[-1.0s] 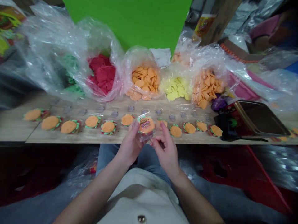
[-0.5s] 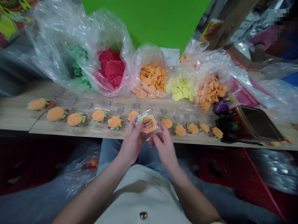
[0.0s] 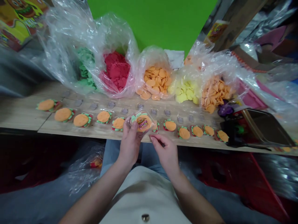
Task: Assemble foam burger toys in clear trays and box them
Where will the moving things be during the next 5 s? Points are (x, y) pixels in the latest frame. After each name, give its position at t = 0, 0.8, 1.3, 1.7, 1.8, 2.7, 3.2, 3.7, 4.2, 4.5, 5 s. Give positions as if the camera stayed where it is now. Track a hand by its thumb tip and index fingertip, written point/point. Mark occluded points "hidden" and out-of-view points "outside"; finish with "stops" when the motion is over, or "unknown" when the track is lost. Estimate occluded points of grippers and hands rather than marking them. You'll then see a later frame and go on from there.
foam burger in clear clamshell tray: (143, 123) (42, 110) (38, 91) stops
foam burger in clear clamshell tray: (47, 105) (47, 105) (47, 105) outside outside (115, 148) (117, 148) (129, 177) (132, 188) (132, 190) (130, 189)
left hand: (136, 122)/(137, 116) (38, 109)/(46, 108) (16, 98)/(21, 100) (16, 107)/(23, 108) outside/(2, 114) (103, 149)/(107, 142) (103, 145)/(115, 139) (120, 167)/(128, 162) (123, 179)/(126, 178) (123, 180)/(125, 183) (126, 192)/(126, 182)
right hand: (153, 138)/(150, 138) (136, 145)/(135, 144) unknown

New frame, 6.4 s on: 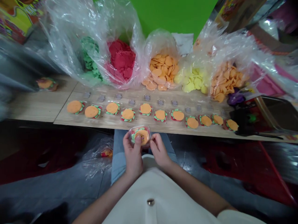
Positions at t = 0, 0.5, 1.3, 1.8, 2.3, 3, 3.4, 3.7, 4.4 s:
foam burger in clear clamshell tray: (141, 137) (145, 165) (142, 163) (148, 172) (150, 155) (157, 133) (174, 121) (179, 122) (176, 118)
left hand: (139, 138)/(133, 133) (142, 156)/(145, 155) (136, 156)/(138, 153) (143, 164)/(145, 162) (138, 145)/(144, 143) (149, 136)/(150, 132) (178, 113)/(179, 111) (188, 118)/(185, 113) (183, 115)/(181, 110)
right hand: (152, 142)/(151, 143) (154, 162)/(154, 161) (149, 157)/(151, 159) (148, 165)/(150, 167) (155, 147)/(159, 152) (164, 133)/(162, 140) (276, 121)/(275, 127) (257, 128)/(256, 127) (250, 136)/(248, 140)

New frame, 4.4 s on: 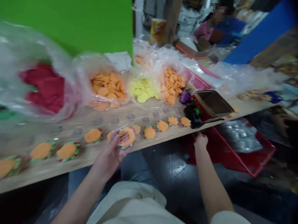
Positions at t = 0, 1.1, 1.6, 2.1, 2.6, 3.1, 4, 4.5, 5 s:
foam burger in clear clamshell tray: (126, 138) (77, 147) outside outside stops
foam burger in clear clamshell tray: outside outside outside outside outside outside (36, 207) (77, 216) outside
left hand: (118, 138)/(120, 132) (29, 165)/(29, 151) outside outside outside outside (14, 218)/(19, 216) outside outside
right hand: (197, 130)/(197, 134) (78, 169)/(80, 168) unknown

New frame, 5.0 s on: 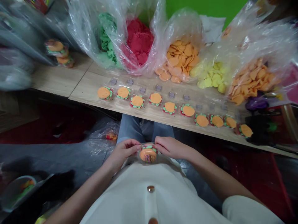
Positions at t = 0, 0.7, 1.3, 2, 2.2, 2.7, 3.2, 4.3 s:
foam burger in clear clamshell tray: (148, 154) (146, 148) (147, 130) (150, 130) (151, 129) (151, 154) (152, 155) (156, 155)
left hand: (142, 147)/(140, 147) (149, 149)/(149, 140) (149, 129)/(143, 120) (146, 127)/(146, 122) (148, 128)/(147, 122) (148, 149)/(152, 142) (149, 143)/(150, 145) (154, 142)/(155, 140)
right hand: (155, 146)/(158, 149) (155, 143)/(156, 148) (159, 129)/(157, 134) (162, 131)/(159, 136) (162, 132)/(158, 137) (160, 145)/(162, 149) (160, 149)/(163, 153) (156, 141)/(161, 145)

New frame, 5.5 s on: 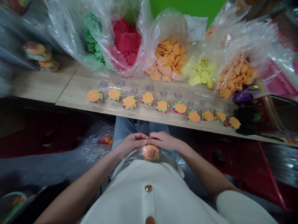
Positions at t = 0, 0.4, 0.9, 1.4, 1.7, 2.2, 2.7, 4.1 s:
foam burger in clear clamshell tray: (150, 152) (151, 149) (151, 152) (150, 152) (144, 147) (151, 153) (152, 155) (180, 117)
left hand: (149, 142)/(148, 141) (144, 145)/(144, 144) (145, 145)/(145, 143) (147, 144)/(147, 141) (140, 139)/(141, 139) (148, 148)/(149, 145) (153, 149)/(154, 147) (170, 105)/(179, 109)
right hand: (150, 144)/(155, 146) (156, 138)/(159, 144) (156, 140)/(161, 147) (151, 140)/(155, 144) (152, 141)/(155, 146) (154, 150)/(157, 150) (156, 150)/(157, 150) (296, 128)/(282, 129)

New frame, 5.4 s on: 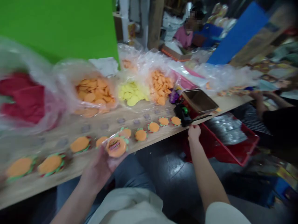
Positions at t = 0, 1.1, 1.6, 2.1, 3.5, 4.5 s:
foam burger in clear clamshell tray: (116, 147) outside outside hidden hidden hidden
foam burger in clear clamshell tray: outside outside outside outside outside (21, 206)
left hand: (103, 144)/(113, 140) (11, 185)/(22, 166) outside unknown
right hand: (189, 125)/(189, 127) (83, 175)/(84, 173) outside (20, 222)/outside outside/(0, 184) (12, 198)/outside

